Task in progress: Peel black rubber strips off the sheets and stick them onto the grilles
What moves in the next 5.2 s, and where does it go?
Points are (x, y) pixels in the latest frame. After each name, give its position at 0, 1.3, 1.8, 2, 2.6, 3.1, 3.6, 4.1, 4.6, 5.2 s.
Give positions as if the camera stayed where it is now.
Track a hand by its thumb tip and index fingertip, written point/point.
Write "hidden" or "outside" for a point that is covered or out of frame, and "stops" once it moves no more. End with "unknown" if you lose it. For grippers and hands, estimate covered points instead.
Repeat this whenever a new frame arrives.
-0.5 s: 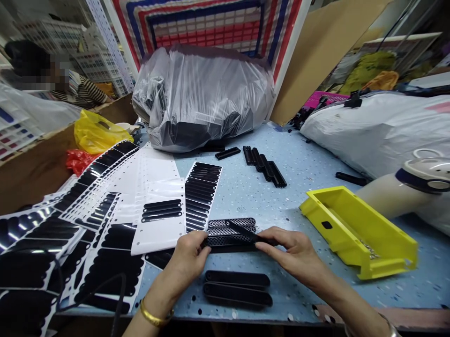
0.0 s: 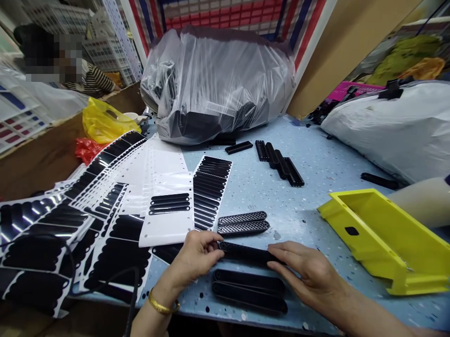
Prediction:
left hand: (222, 253)/(227, 243) (223, 253)/(228, 245) (223, 243)/(226, 249) (223, 242)/(225, 250) (226, 245)/(225, 245) (226, 243)/(225, 245) stops
right hand: (274, 259)/(263, 254) (265, 254)/(263, 267) (265, 255)/(262, 268) (265, 256)/(263, 269) (269, 254)/(262, 261) (265, 257)/(264, 267) (265, 256)/(261, 264) (264, 257)/(261, 262) (264, 252)/(261, 257) (266, 254)/(261, 261)

